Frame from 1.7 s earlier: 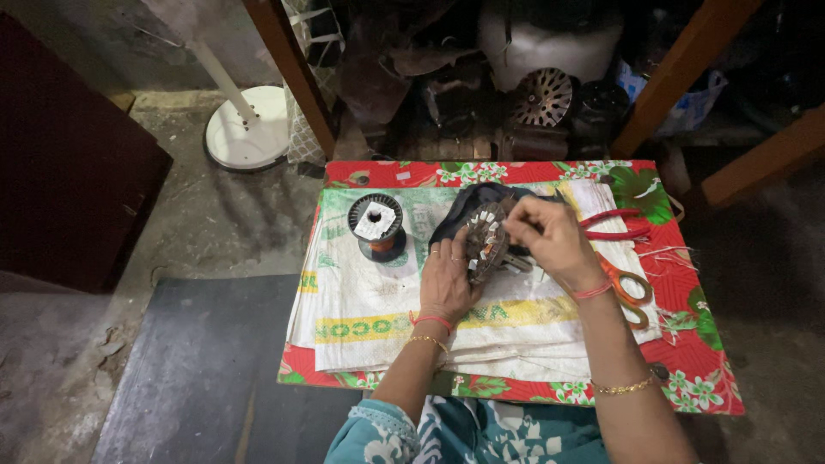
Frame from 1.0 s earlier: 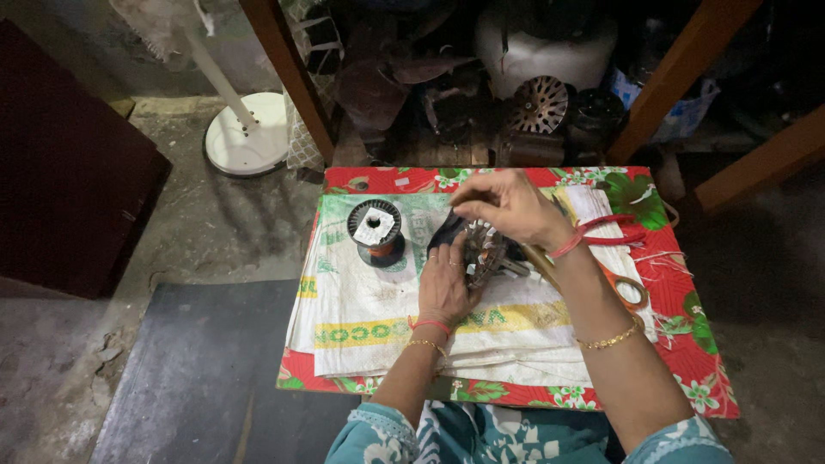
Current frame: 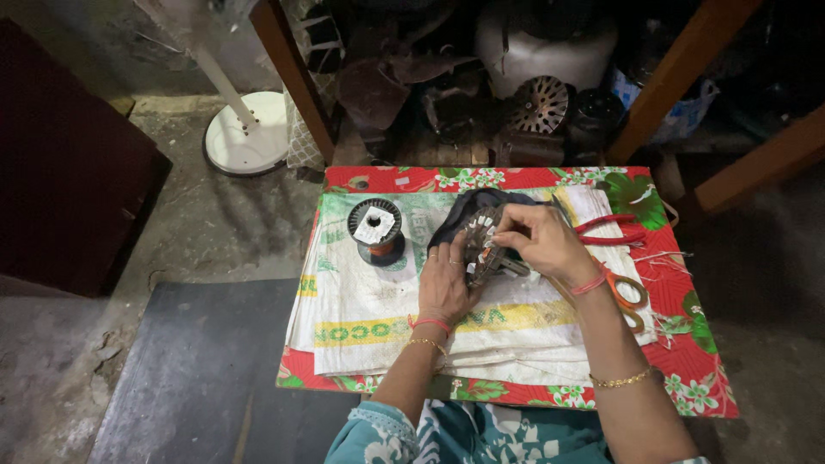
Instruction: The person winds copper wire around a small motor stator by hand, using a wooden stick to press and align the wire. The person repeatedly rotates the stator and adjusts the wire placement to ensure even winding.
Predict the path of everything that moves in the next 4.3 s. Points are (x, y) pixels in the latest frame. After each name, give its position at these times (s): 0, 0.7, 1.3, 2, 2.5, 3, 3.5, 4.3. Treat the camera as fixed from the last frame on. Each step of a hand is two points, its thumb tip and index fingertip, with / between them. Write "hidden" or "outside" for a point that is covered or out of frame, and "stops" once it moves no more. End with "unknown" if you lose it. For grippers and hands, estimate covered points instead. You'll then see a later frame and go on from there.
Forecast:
round metal motor stator: (482, 249) (484, 247) (492, 235) (486, 227) (479, 227) stops
thin copper wire strand: (495, 237) (498, 221) (514, 237) (507, 234) (490, 237) (493, 228) (480, 241) (486, 240)
left hand: (480, 278)/(459, 230) (482, 280)/(461, 230) (521, 272)/(478, 203) (498, 255)/(486, 200) (493, 257)/(478, 200) stops
right hand: (496, 239)/(505, 238) (503, 223)/(511, 217) (519, 238)/(527, 233) (508, 228)/(513, 232) (497, 234)/(500, 237) (498, 227)/(502, 224) (485, 244)/(486, 240) (494, 237)/(494, 239)

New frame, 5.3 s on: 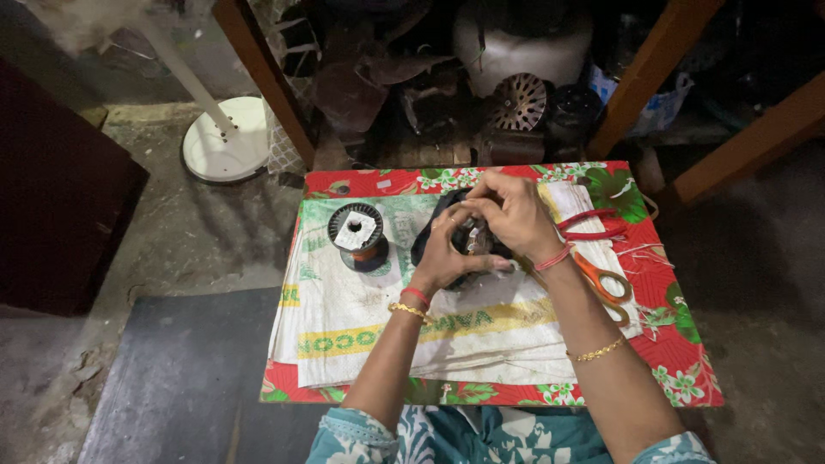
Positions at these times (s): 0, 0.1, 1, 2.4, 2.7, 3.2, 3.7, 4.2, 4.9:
round metal motor stator: (476, 240) (468, 256) (466, 251) (462, 248) (463, 251) (471, 250) (475, 250) (463, 250) (460, 249)
thin copper wire strand: (464, 202) (465, 204) (467, 216) (431, 220) (475, 230) (483, 232) (491, 227) (478, 191) (462, 185)
left hand: (501, 259)/(486, 211) (487, 235)/(486, 215) (467, 215)/(464, 224) (397, 192)/(413, 188) (471, 236)/(468, 227) (482, 232)/(470, 237) (494, 239)/(490, 230) (483, 191)/(469, 201) (461, 184)/(457, 195)
right hand: (472, 200)/(476, 199) (472, 200)/(475, 198) (472, 251)/(485, 223) (470, 251)/(482, 221) (469, 249)/(481, 223) (473, 244)/(482, 225) (468, 251)/(479, 240) (468, 246)/(476, 222) (467, 248)/(479, 222)

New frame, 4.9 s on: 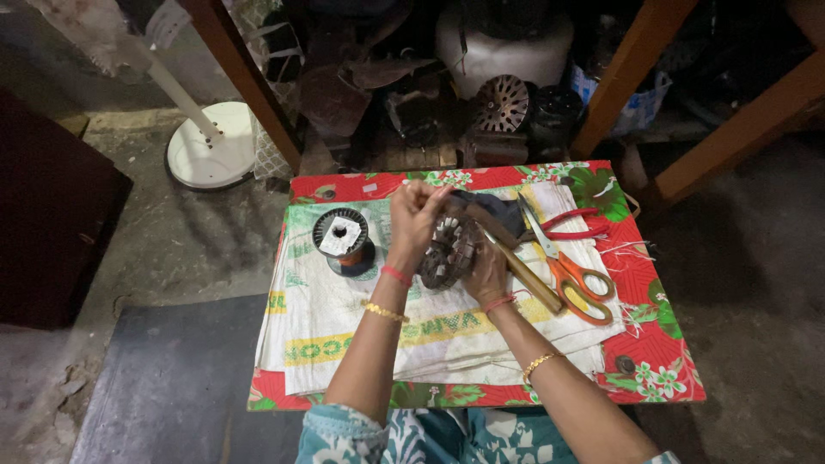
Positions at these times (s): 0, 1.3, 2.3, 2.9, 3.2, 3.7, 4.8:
round metal motor stator: (446, 251) (458, 238) (458, 264) (456, 269) (456, 267) (456, 267) (451, 263)
thin copper wire strand: (446, 188) hidden (488, 229) (442, 224) (454, 216) (460, 246) (456, 250)
left hand: (445, 188)/(441, 198) (489, 259)/(444, 194) (479, 306)/(444, 231) stops
right hand: (453, 251)/(465, 225) (458, 248)/(472, 228) (490, 225)/(493, 231) (443, 222)/(453, 230) (456, 215)/(465, 223) (465, 266)/(459, 239) (463, 246)/(468, 247)

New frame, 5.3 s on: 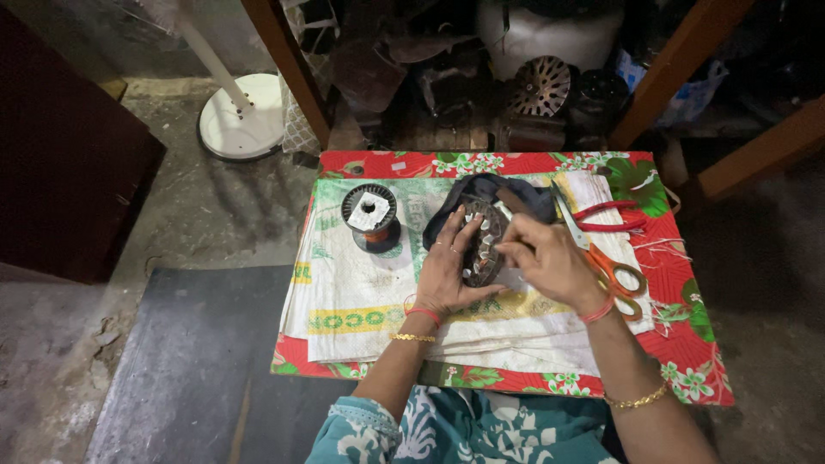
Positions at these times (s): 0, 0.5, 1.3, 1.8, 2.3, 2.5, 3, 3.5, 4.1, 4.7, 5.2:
thin copper wire strand: (498, 246) (499, 252) (500, 212) (481, 259) (511, 227) (499, 194) (488, 228) (479, 262) (495, 194) (479, 252) (510, 251)
right hand: (503, 247)/(510, 250) (503, 252)/(511, 258) (495, 226)/(491, 190) (487, 265)/(490, 257) (516, 227)/(521, 232) (504, 191)/(513, 196) (489, 247)/(487, 206) (487, 272)/(489, 264) (498, 195)/(503, 196) (482, 260)/(487, 236) (511, 248)/(522, 245)

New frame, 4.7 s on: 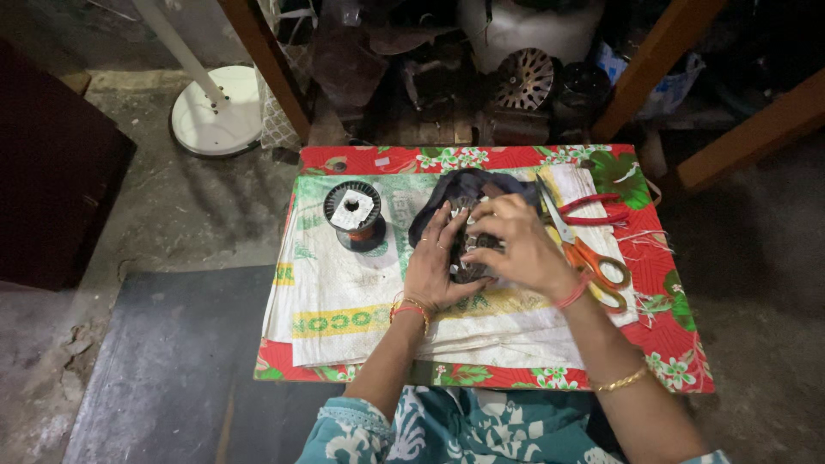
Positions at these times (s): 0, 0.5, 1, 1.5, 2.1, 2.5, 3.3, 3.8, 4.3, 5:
thin copper wire strand: (465, 250) (496, 249) (452, 223) (466, 252) (489, 252) (506, 227) (462, 245) (500, 243) (444, 207) (468, 254)
right hand: (469, 258)/(474, 234) (498, 246)/(508, 243) (458, 226)/(463, 215) (470, 258)/(476, 244) (494, 256)/(504, 249) (510, 225)/(519, 223) (466, 251)/(473, 238) (505, 247)/(515, 243) (448, 212)/(458, 202) (473, 260)/(486, 252)

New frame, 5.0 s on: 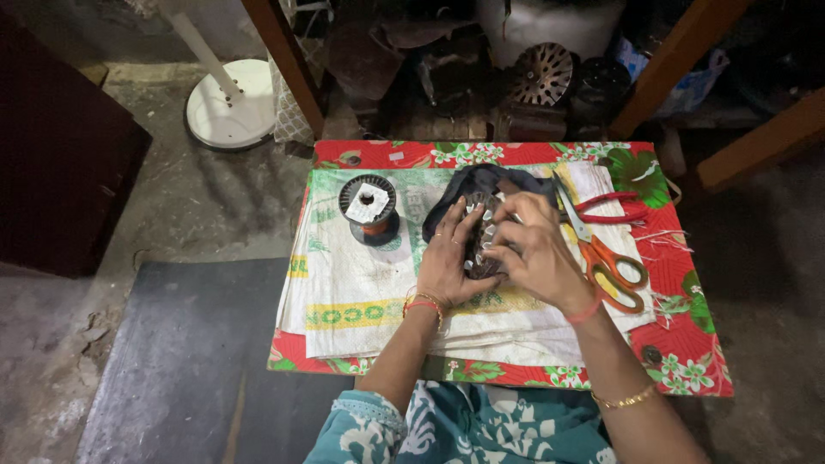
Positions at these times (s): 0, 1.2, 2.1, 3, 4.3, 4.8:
round metal motor stator: (483, 237) (486, 238) (487, 239) (488, 236) (495, 202) (496, 199)
black spool of copper wire: (370, 209) (370, 209) (370, 209) (370, 209) (370, 209) (388, 203)
thin copper wire strand: (485, 250) (479, 197) (478, 186) (532, 239) hidden hidden
left hand: (504, 278)/(480, 205) (508, 278)/(481, 204) (508, 279)/(476, 208) (509, 280)/(473, 209) (460, 205)/(439, 187) (408, 211)/(384, 168)
right hand: (490, 256)/(503, 249) (488, 193)/(493, 201) (484, 182)/(488, 188) (536, 235)/(536, 239) (510, 217)/(536, 188) (488, 222)/(510, 170)

